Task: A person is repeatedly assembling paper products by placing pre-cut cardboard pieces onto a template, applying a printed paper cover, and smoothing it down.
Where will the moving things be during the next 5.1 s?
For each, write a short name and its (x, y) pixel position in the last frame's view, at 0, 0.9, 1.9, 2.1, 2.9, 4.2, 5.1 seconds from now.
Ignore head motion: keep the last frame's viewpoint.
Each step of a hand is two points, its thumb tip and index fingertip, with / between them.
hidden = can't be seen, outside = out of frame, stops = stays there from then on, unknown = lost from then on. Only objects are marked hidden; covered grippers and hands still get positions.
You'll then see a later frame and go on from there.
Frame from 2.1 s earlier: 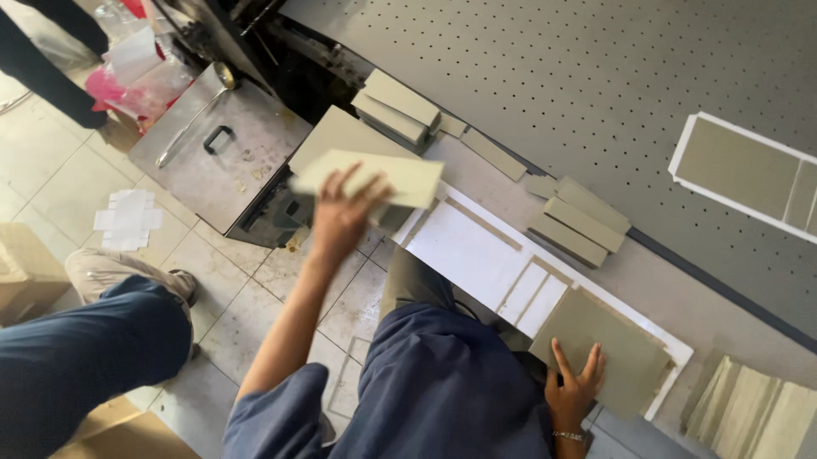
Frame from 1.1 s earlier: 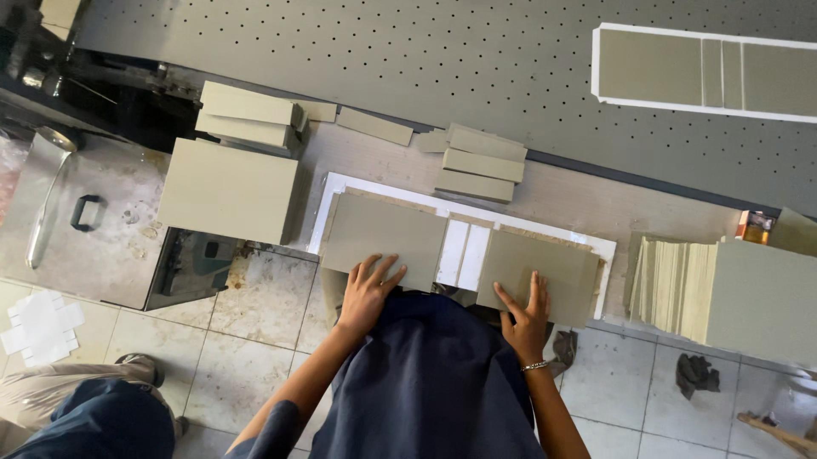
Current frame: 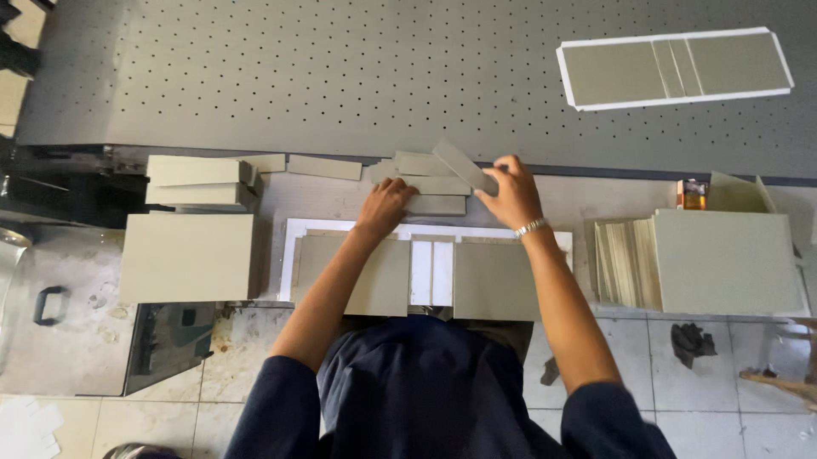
narrow grey cardboard strip: (430, 204) (417, 286) stops
narrow grey cardboard strip: (463, 167) (444, 284) stops
left hand: (404, 218)/(415, 196) (405, 308)/(414, 282) (421, 303)/(420, 279) (425, 292)/(425, 261) (424, 292)/(424, 258) (404, 272)/(399, 256) (400, 268)/(401, 254)
right hand: (480, 198)/(484, 178) (437, 310)/(450, 285) (438, 304)/(445, 281) (442, 288)/(447, 270) (438, 279)/(446, 249) (457, 258)/(468, 236) (457, 199)/(474, 211)

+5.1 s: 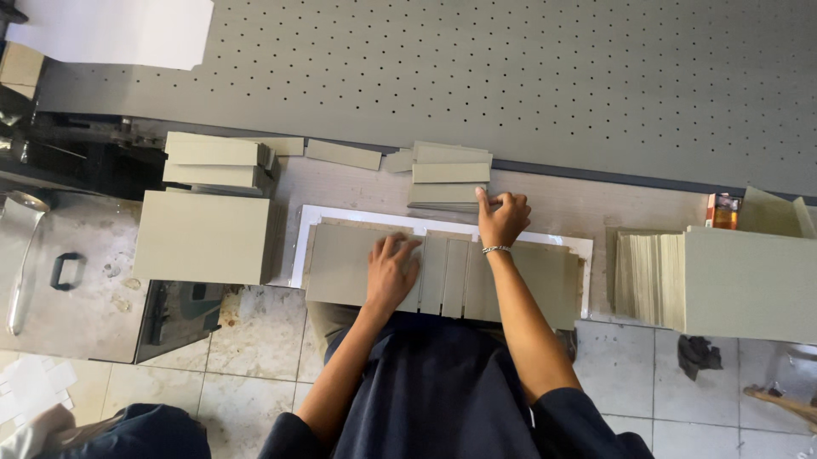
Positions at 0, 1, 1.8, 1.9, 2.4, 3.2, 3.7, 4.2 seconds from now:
red paper cover with white back: (117, 32) (117, 32) (117, 32) (117, 32) (137, 16) (384, 157) (651, 205) (813, 217)
left hand: (415, 258)/(417, 244) (390, 246)/(371, 210) (379, 234)/(350, 198) (378, 232)/(348, 197) (376, 232)/(347, 198) (362, 184)/(294, 156) (388, 158)/(380, 147) (466, 157)/(465, 140)
right hand: (477, 191)/(494, 204) (490, 272)/(521, 245) (318, 129)/(310, 91) (307, 125)/(297, 86) (290, 103)/(273, 57) (484, 101)/(494, 81) (815, 88)/outside outside

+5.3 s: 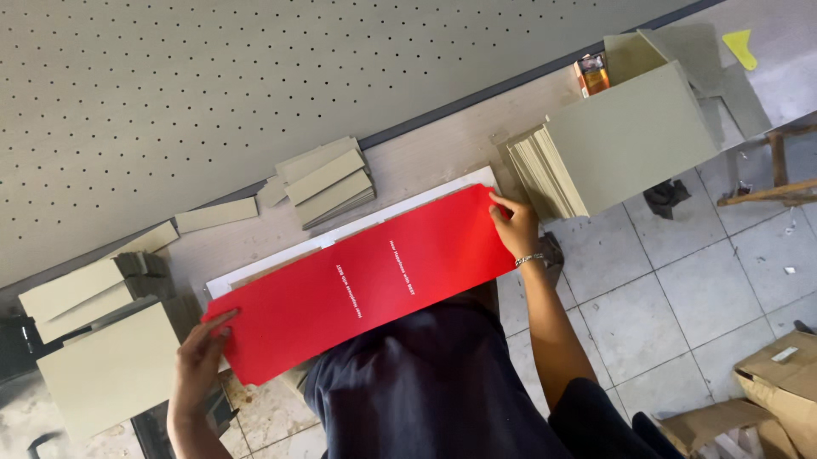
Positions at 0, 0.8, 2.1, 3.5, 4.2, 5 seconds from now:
red paper cover with white back: (364, 283) (364, 283) (390, 266) (395, 258) (387, 267) (389, 265)
left hand: (225, 333)/(233, 312) (221, 318)/(220, 296) (233, 314)/(229, 290) (365, 261)/(341, 241) (274, 280)/(241, 264) (272, 284)/(237, 270)
right hand: (492, 206)/(489, 193) (492, 209)/(488, 192) (497, 202)/(498, 186) (496, 202)/(497, 184) (325, 281)/(317, 251) (385, 244)/(393, 207)

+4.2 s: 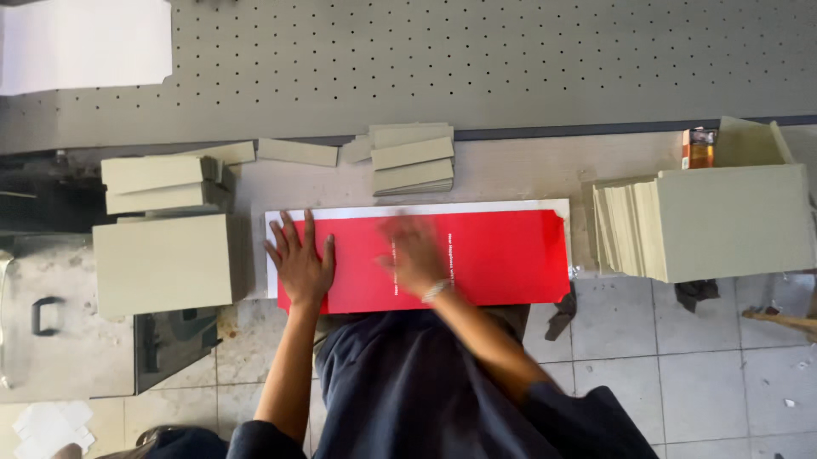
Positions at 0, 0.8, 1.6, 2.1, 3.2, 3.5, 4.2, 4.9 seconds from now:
red paper cover with white back: (424, 261) (419, 265) (421, 269) (425, 260) (513, 68) stops
large grey cardboard panel: (737, 222) (737, 222) (737, 222) (737, 222) (737, 222) (737, 222) (737, 222) (752, 238)
left hand: (333, 236)/(307, 210) (329, 239)/(302, 214) (411, 315)/(431, 294) (344, 272)/(374, 258) (341, 192)/(332, 178) (359, 271)/(358, 273) (370, 269)/(345, 233) (371, 271)/(343, 237)
right hand: (380, 254)/(384, 224) (444, 240)/(467, 209) (445, 298)/(426, 276) (512, 255)/(487, 246) (512, 158)/(515, 160) (503, 270)/(500, 274) (673, 296)/(792, 245) (792, 283)/(766, 269)

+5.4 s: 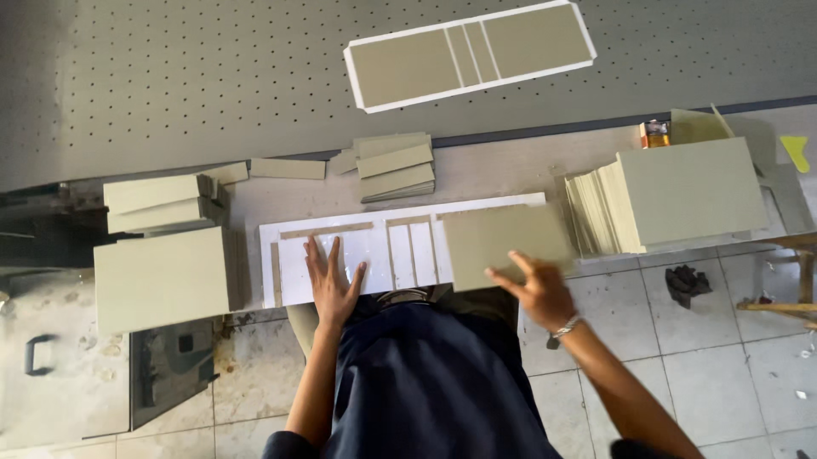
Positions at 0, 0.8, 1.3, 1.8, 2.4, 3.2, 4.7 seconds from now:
large grey cardboard panel: (506, 246) (481, 251) (486, 252) stops
large grey cardboard panel: (161, 279) (161, 279) (156, 287) (271, 279) (328, 278) stops
narrow grey cardboard strip: hidden hidden hidden hidden (393, 161) (393, 161) (448, 166)
left hand: (367, 265)/(337, 239) (249, 292)/(242, 269) (169, 335)/(179, 296) (312, 318)/(320, 289) (357, 318)/(371, 292) (374, 306)/(373, 280) (366, 216)/(369, 191)
right hand: (514, 275)/(495, 271) (488, 285)/(463, 280) (494, 289)/(471, 279) (491, 290)/(469, 278) (490, 287)/(466, 277) (466, 294)/(465, 277) (455, 196)/(465, 176)

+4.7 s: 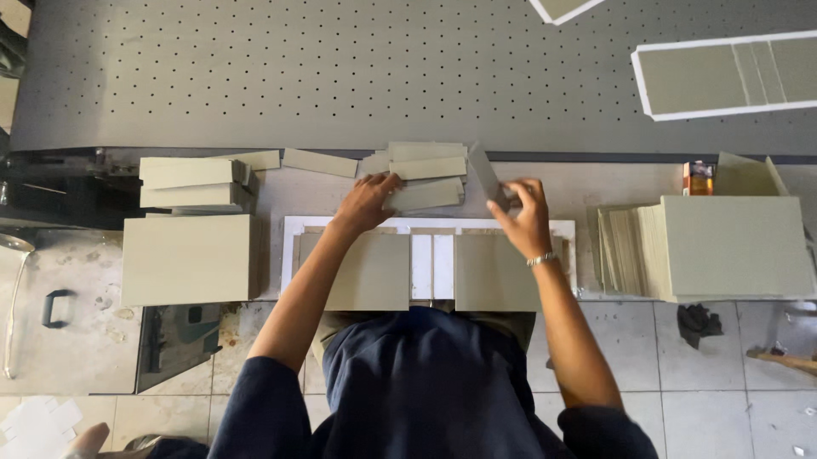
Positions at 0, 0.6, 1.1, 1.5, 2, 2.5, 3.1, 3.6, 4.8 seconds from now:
narrow grey cardboard strip: (423, 195) (420, 271) stops
narrow grey cardboard strip: (486, 176) (452, 273) (444, 270) stops
left hand: (393, 215)/(400, 190) (429, 310)/(428, 274) (435, 304)/(429, 271) (433, 302)/(428, 268) (421, 285)/(427, 267) (424, 284)/(425, 250) (419, 273)/(424, 230) (367, 261)/(347, 232) (372, 268)/(346, 233)
right hand: (488, 208)/(501, 188) (447, 300)/(457, 273) (440, 291)/(451, 267) (440, 292)/(450, 266) (445, 284)/(448, 267) (447, 280)/(441, 246) (445, 284)/(457, 231) (467, 267)/(510, 223) (467, 267)/(488, 233)

